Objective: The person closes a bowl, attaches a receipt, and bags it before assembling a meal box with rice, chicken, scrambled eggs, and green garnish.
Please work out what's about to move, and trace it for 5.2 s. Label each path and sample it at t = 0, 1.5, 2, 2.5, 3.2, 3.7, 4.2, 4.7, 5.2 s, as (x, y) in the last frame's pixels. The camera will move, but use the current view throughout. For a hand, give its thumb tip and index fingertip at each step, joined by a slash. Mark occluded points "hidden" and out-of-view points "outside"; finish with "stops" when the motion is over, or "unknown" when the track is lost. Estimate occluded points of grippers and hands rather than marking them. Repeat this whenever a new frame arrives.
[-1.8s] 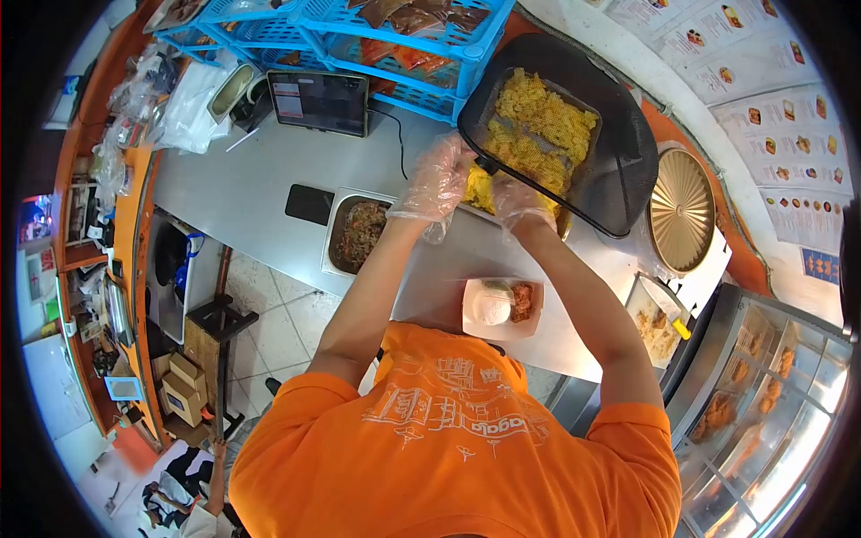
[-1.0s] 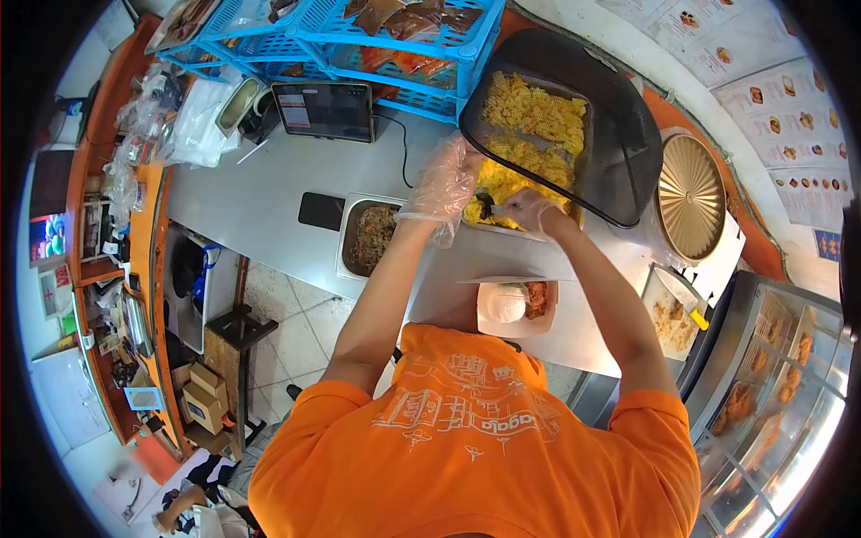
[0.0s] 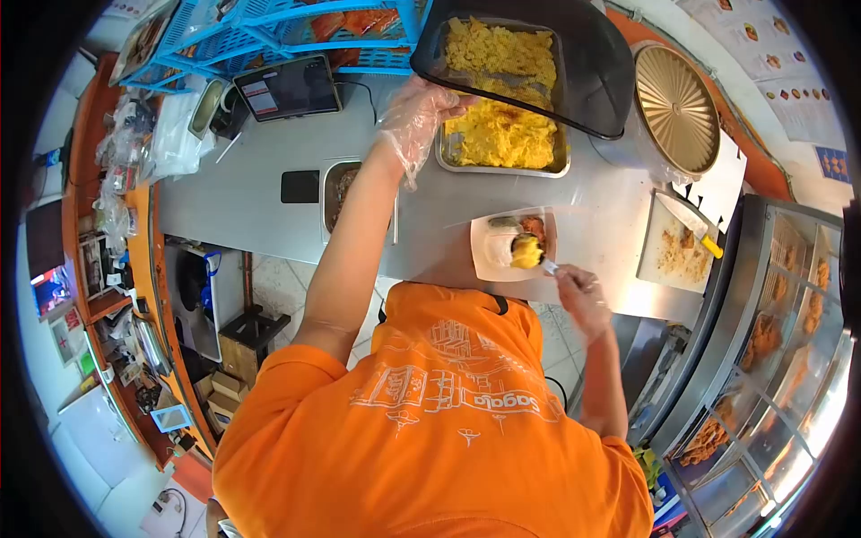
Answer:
black mesh food cover: (527, 56) (498, 86) (496, 96) stops
black serving spoon: (535, 257) (466, 127) stops
paper meal box with rice and chicken: (511, 246) (511, 246) (520, 244) (515, 276) (229, 198) (223, 181) (239, 179) (140, 199) (140, 199)
scoop of scrambled egg: (526, 252) (495, 240) (495, 240) (502, 260) (237, 195) (233, 173) (246, 174) hidden hidden
red sauce packet: hidden hidden hidden hidden hidden hidden hidden (221, 170) (239, 176)
red sauce packet: hidden hidden hidden hidden hidden hidden hidden (213, 144) (220, 174)
left hand: (450, 100)/(456, 69) (455, 137)/(459, 139) (435, 140)/(429, 143) (464, 236)/(438, 196) (222, 186)/(236, 179) (221, 186)/(221, 179) (234, 183)/(236, 175) (193, 154)/(206, 135) (218, 172)/(223, 160)
right hand: (558, 272)/(547, 277) (570, 243)/(574, 228) (557, 236)/(561, 232) (585, 270)/(585, 268) (271, 178)/(279, 166) (332, 21)/(367, 23) (363, 11)/(393, 13) (221, 137)/(222, 129) (231, 161)/(234, 161)

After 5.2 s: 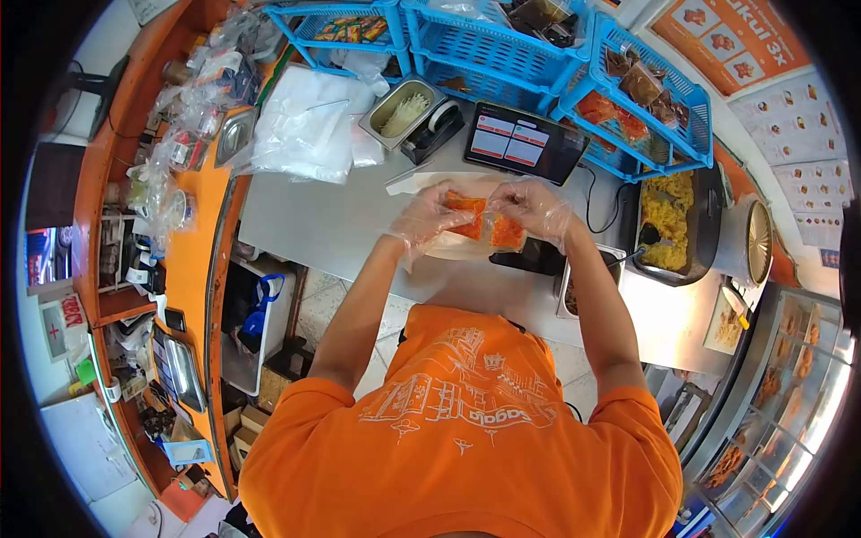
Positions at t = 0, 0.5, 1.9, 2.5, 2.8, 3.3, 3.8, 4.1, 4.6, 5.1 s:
red sauce packet: (507, 231) (510, 229) (503, 240) (502, 247) (497, 232) (501, 236) (494, 257) (489, 264) (505, 260) (506, 243)
red sauce packet: (465, 215) (477, 224) (459, 230) (471, 225) (463, 231) (470, 230) (465, 242) (459, 243) (448, 243) (387, 239)
left hand: (470, 214)/(467, 198) (483, 212)/(481, 204) (477, 232)/(470, 226) (471, 232)/(475, 227) (478, 234)/(470, 230) (475, 230)/(480, 225) (475, 255)/(462, 246) (467, 250)/(461, 242) (470, 246)/(475, 242) (423, 237)/(429, 231)
right hand: (498, 209)/(496, 209) (498, 195)/(495, 198) (483, 223)/(480, 222) (486, 227)/(479, 231) (489, 229)/(488, 227) (487, 212)/(480, 220) (485, 249)/(482, 245) (478, 251)/(476, 246) (490, 237)/(487, 243) (493, 224)/(485, 228)

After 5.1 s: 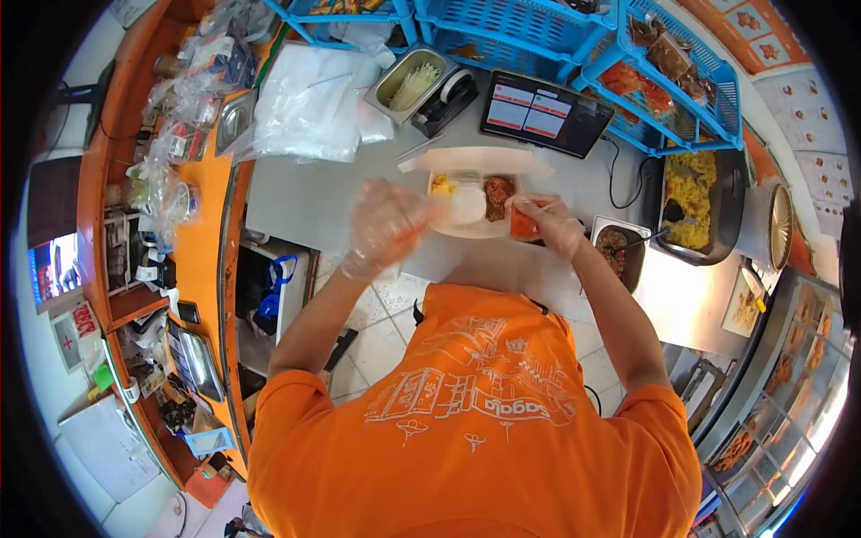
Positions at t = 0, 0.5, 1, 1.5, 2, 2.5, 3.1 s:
red sauce packet: (527, 219) (464, 230) (459, 227) (459, 227) (459, 227) (459, 227) hidden
red sauce packet: (402, 226) (453, 189) (645, 165) (664, 119) hidden hidden hidden
left hand: (442, 222)/(448, 216) (462, 187)/(463, 187) (639, 162)/(641, 148) (640, 105)/(640, 106) (668, 205)/(667, 189) (697, 290)/(695, 285) (714, 355)/(730, 342)
right hand: (515, 202)/(507, 206) (474, 225)/(472, 209) (649, 151)/(643, 152) (670, 107)/(670, 112) (656, 231)/(660, 229) (661, 315)/(665, 307) (745, 320)/(746, 316)

